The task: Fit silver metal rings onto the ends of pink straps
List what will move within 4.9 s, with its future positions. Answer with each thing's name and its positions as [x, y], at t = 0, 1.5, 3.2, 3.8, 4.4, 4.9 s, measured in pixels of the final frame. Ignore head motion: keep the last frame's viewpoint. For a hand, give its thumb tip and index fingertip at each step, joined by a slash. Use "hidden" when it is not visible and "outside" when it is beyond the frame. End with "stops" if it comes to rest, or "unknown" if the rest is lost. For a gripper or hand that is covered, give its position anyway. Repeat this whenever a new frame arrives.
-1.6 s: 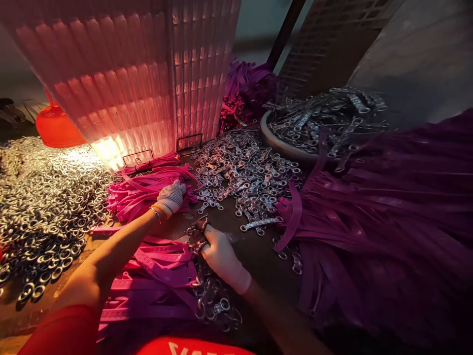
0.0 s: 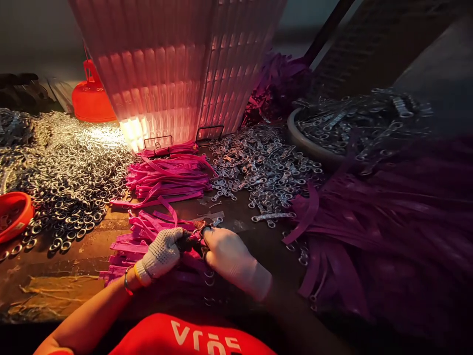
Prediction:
pink strap: hidden hidden [175, 196] [182, 229] [162, 214] [165, 215]
silver metal ring clasp: hidden [221, 190] [219, 220] [197, 221] [201, 233] [199, 243]
right hand: [210, 246]/[202, 242] [227, 191]/[227, 189] [223, 229]/[214, 226] [208, 233]/[201, 232] [211, 242]/[202, 236] [204, 253]/[201, 248]

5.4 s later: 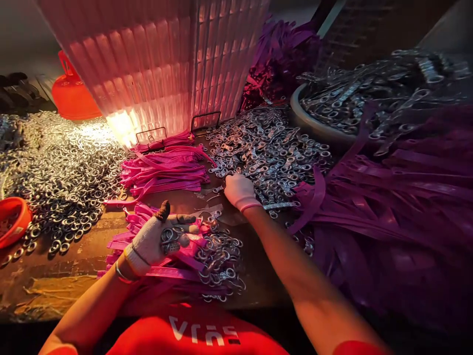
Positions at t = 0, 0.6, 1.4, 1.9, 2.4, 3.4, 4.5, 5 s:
pink strap: hidden hidden hidden hidden [180, 173] [173, 208] [170, 254] hidden
silver metal ring clasp: [220, 188] [205, 201] [200, 218] [202, 203] [219, 196] [195, 225] [211, 258] hidden
handful of silver rings: hidden [169, 251] [182, 233] hidden hidden hidden hidden [169, 246]
right hand: [230, 185]/[229, 183] [213, 211]/[202, 199] [207, 228]/[196, 220] [214, 218]/[210, 217] [219, 200]/[209, 194] [206, 232]/[203, 234] unknown

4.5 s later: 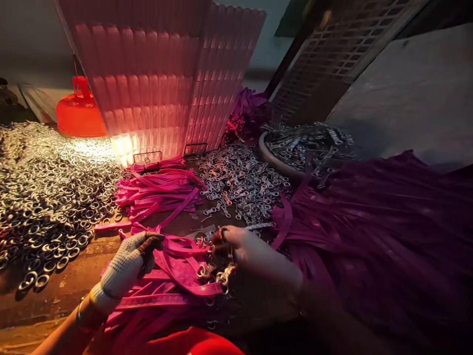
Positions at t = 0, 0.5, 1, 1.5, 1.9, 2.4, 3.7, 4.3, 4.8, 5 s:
silver metal ring clasp: hidden [213, 211] [225, 224] [202, 259] [205, 255] [213, 238] [190, 233] [193, 245] [199, 247] [199, 254]
handful of silver rings: hidden [180, 271] [192, 267] [187, 270] hidden hidden hidden hidden hidden hidden
left hand: [157, 240]/[162, 239] [184, 252]/[191, 243] [190, 248]/[189, 242] [187, 254]/[184, 241] [203, 267]/[201, 274] [202, 225]/[206, 230] unknown

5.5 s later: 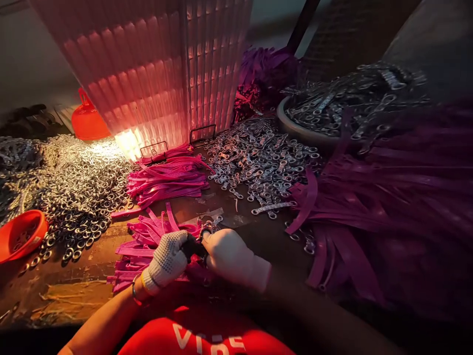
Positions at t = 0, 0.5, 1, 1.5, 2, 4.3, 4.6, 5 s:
pink strap: [173, 221] [184, 259] hidden hidden hidden hidden hidden hidden
silver metal ring clasp: [198, 243] [226, 268] hidden hidden hidden hidden hidden hidden
silver metal ring clasp: hidden hidden [235, 196] [200, 237] [202, 239] [197, 233] stops
left hand: [193, 243]/[196, 251] [162, 225]/[168, 225] [189, 235]/[192, 228] [196, 239]/[201, 227] [199, 242]/[202, 236] unknown
right hand: [210, 249]/[206, 245] [227, 217]/[226, 216] [237, 198]/[234, 195] [197, 249]/[186, 234] [198, 244]/[195, 227] [200, 237]/[190, 225] [196, 237]/[184, 224] [207, 241]/[204, 244]

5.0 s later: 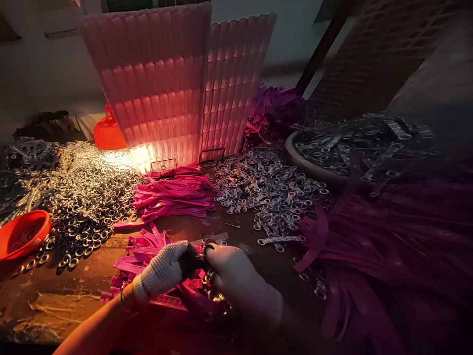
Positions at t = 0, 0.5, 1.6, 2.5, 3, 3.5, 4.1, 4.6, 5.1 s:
pink strap: hidden [173, 190] [194, 237] [191, 288] [191, 288] hidden hidden hidden hidden
silver metal ring clasp: [200, 257] [214, 230] [204, 253] [229, 301] hidden hidden hidden hidden hidden
silver metal ring clasp: hidden hidden hidden hidden [230, 206] [207, 247] [196, 260] [206, 245] [224, 244]
left hand: [203, 258]/[194, 266] [186, 204]/[190, 203] [203, 261]/[201, 268] [167, 239]/[172, 242] [189, 248]/[191, 245] [193, 259]/[198, 245] [195, 254]/[191, 240] [203, 235]/[204, 230] [208, 210]/[209, 208]
right hand: [213, 267]/[210, 270] [217, 234]/[213, 240] [219, 264]/[208, 257] [226, 239]/[225, 239] [236, 206]/[233, 207] [213, 253]/[201, 245] [201, 267]/[187, 259] [212, 255]/[210, 257] [230, 252]/[218, 246]

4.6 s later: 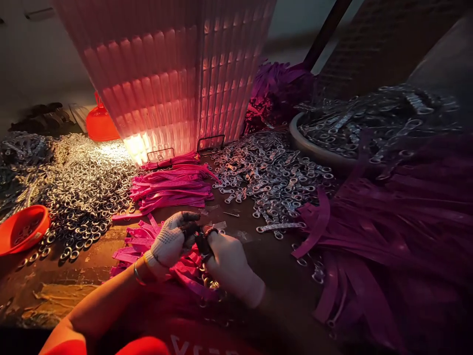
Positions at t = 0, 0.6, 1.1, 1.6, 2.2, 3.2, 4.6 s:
pink strap: hidden [177, 194] [168, 231] [166, 235] [169, 233] [185, 284] hidden
silver metal ring clasp: [200, 235] [219, 233] [185, 257] [188, 265] [196, 265] [223, 294] hidden
silver metal ring clasp: hidden hidden hidden hidden hidden [220, 209] [217, 228]
left hand: [197, 225]/[199, 220] [205, 199]/[205, 198] [183, 250]/[181, 268] [188, 272]/[192, 277] [184, 269]/[190, 275] [179, 235]/[180, 239] [217, 191]/[214, 191]
right hand: [208, 244]/[205, 246] [226, 240]/[214, 234] [199, 267]/[195, 272] [207, 270]/[198, 269] [207, 276]/[208, 275] [222, 216]/[212, 209] [222, 236]/[213, 235]

